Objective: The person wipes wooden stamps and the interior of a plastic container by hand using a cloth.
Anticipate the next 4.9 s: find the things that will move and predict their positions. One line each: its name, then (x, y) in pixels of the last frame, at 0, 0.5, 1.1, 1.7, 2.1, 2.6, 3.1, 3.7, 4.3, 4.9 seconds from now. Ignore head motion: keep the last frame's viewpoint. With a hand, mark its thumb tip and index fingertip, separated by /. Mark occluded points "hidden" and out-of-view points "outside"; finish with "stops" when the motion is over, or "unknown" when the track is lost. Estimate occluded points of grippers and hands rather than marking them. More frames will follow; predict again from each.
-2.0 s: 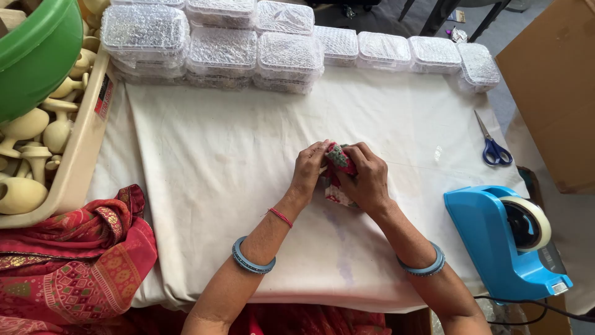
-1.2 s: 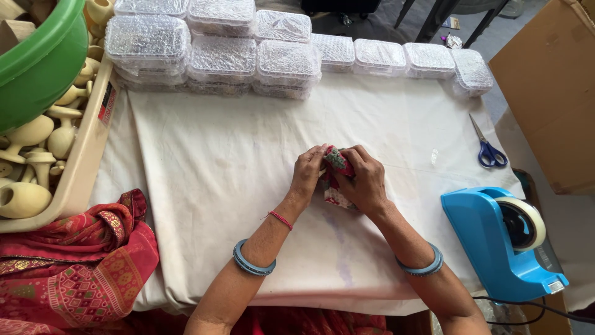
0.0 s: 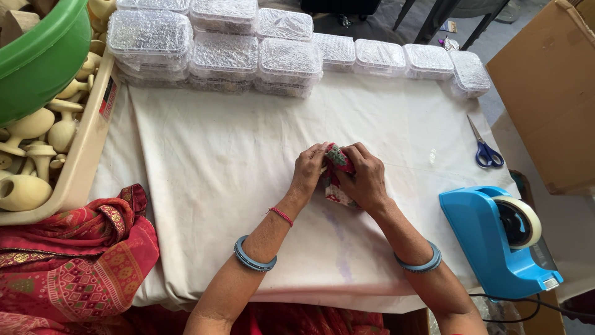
red and green floral cloth: (338, 171) (334, 170) (351, 163) (344, 163) (343, 166) (342, 170) (344, 172) (343, 176) (336, 176) (350, 156)
tree-shaped wooden stamp: (325, 167) (325, 156) (328, 157) (326, 158) (331, 161) (327, 151) (326, 146) (332, 144) (327, 147) (331, 161)
left hand: (325, 144)/(337, 152) (319, 140)/(332, 154) (318, 135)/(335, 144) (320, 136)/(339, 148) (330, 143)/(332, 163) (320, 138)/(331, 139) (321, 141)/(323, 138) (322, 139)/(329, 135) (325, 144)/(338, 141) (348, 169)/(338, 135)
right hand: (337, 168)/(340, 151) (332, 168)/(336, 153) (352, 154)/(357, 140) (346, 157)/(350, 141) (347, 157)/(348, 142) (341, 152)/(342, 149) (346, 149)/(345, 148) (337, 158)/(334, 155) (341, 165)/(339, 155) (352, 156)/(346, 146)

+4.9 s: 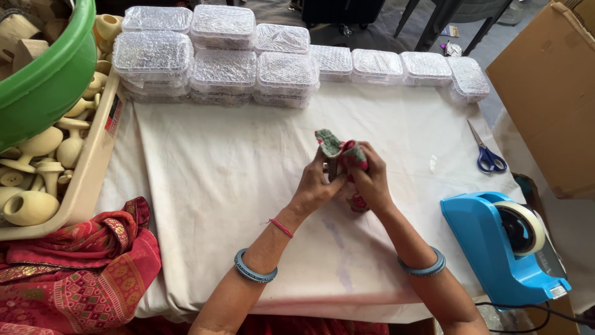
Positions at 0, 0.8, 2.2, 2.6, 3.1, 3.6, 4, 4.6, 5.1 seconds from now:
red and green floral cloth: (350, 163) (341, 180) (349, 181) (340, 185) (335, 190) (327, 216) (325, 212) (318, 212) (333, 180)
tree-shaped wooden stamp: (331, 168) hidden (340, 172) (325, 168) (320, 165) (346, 137) (377, 145) stops
left hand: (348, 176)/(337, 143) (327, 153)/(340, 146) (335, 158)/(335, 143) (309, 150)/(323, 139) (304, 146)/(313, 137) (361, 135)/(345, 115) (390, 152)/(371, 134) (331, 134)/(331, 130) (294, 174)/(294, 169)
right hand: (351, 163)/(345, 153) (344, 158)/(341, 159) (346, 157)/(346, 160) (339, 158)/(341, 163) (333, 173)/(335, 166) (319, 201)/(319, 187) (315, 194)/(322, 185) (312, 197)/(312, 181) (334, 157)/(328, 139)

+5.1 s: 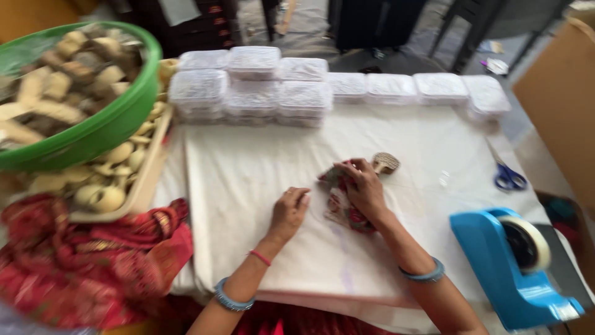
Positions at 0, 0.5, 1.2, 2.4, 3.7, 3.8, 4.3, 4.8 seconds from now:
red and green floral cloth: (344, 200) (345, 209) (350, 206) (341, 213) (345, 181) (343, 182) (326, 194) (322, 192)
oblong carved wooden stamp: hidden hidden hidden (63, 87) (329, 191) (328, 193) (324, 187) (321, 185)
left hand: (306, 196)/(307, 191) (316, 201)/(316, 201) (323, 227)/(323, 222) (84, 82)/(81, 79) (336, 207)/(323, 175) (334, 210)/(325, 177) (331, 201)/(320, 189) (331, 201)/(321, 188)
right hand: (344, 179)/(337, 163) (336, 192)/(339, 175) (344, 187)/(348, 183) (331, 195)/(340, 167) (345, 176)/(346, 157) (345, 180)/(347, 161) (325, 210)/(325, 196) (326, 205)/(322, 190)

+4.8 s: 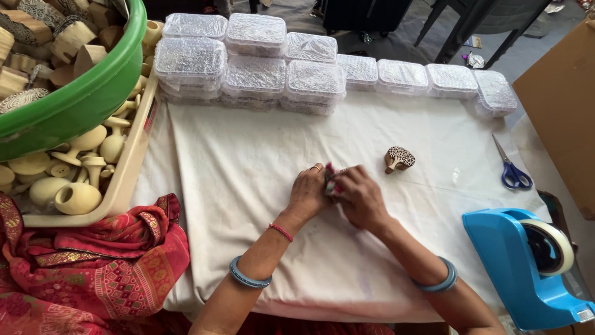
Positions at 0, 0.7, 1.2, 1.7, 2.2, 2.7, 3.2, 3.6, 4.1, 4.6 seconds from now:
red and green floral cloth: (334, 184) (363, 179) (355, 177) (351, 176) (351, 177) (348, 187) (339, 189) (321, 204) (334, 195) (349, 184)
oblong carved wooden stamp: (332, 176) (330, 172) (338, 190) (333, 187) (332, 188) (330, 191) (327, 186) (330, 177) (336, 176) (332, 191)
left hand: (340, 193)/(330, 179) (326, 161)/(333, 159) (334, 166)/(353, 172) (330, 164)/(347, 168) (329, 162)/(346, 171) (329, 163)/(347, 168) (324, 160)/(342, 164) (321, 160)/(339, 164) (331, 163)/(344, 174) (333, 165)/(345, 179)
right hand: (337, 198)/(335, 182) (364, 176)/(367, 163) (351, 177)/(359, 161) (349, 175)/(357, 161) (349, 179)/(356, 162) (343, 190)/(351, 171) (336, 195)/(340, 180) (329, 216)/(324, 200) (335, 205)/(336, 188) (348, 188)/(352, 172)

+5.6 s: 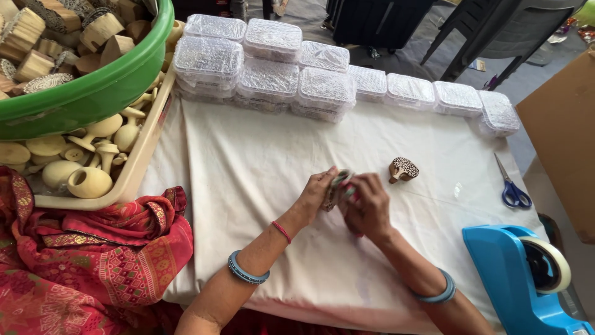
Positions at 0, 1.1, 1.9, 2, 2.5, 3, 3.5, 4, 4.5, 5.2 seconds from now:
red and green floral cloth: (345, 193) (330, 202) (351, 190) (346, 194) (354, 190) (344, 194) (341, 198) (335, 201) (332, 204) (327, 205)
oblong carved wooden stamp: (331, 193) (340, 180) (332, 194) (330, 196) (333, 195) (329, 197) (336, 183) stops
right hand: (348, 197)/(350, 181) (327, 214)/(332, 199) (353, 193)/(355, 176) (347, 201)/(350, 184) (357, 193)/(357, 176) (347, 200)/(348, 183) (344, 205)/(345, 187) (339, 213)/(340, 194) (333, 215)/(335, 198) (329, 218)/(330, 202)

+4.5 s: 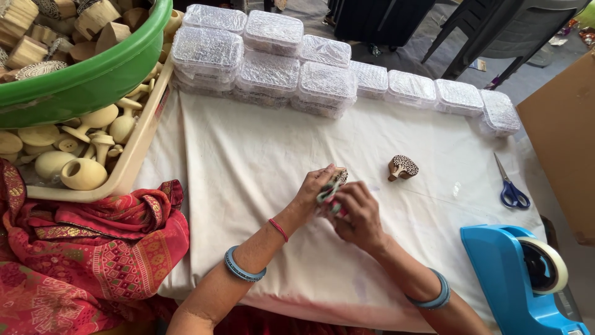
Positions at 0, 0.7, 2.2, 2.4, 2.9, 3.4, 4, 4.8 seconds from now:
red and green floral cloth: (331, 201) (327, 202) (341, 197) (341, 197) (340, 198) (340, 198) (335, 203) (361, 188)
oblong carved wooden stamp: (338, 178) (337, 178) (334, 182) (335, 182) (334, 182) (336, 181) (339, 179) (336, 193)
right hand: (332, 212)/(334, 195) (328, 215)/(329, 199) (344, 206)/(343, 187) (344, 205)/(343, 188) (341, 206)/(342, 188) (340, 207)/(341, 188) (335, 211)/(338, 194) (357, 186)/(360, 172)

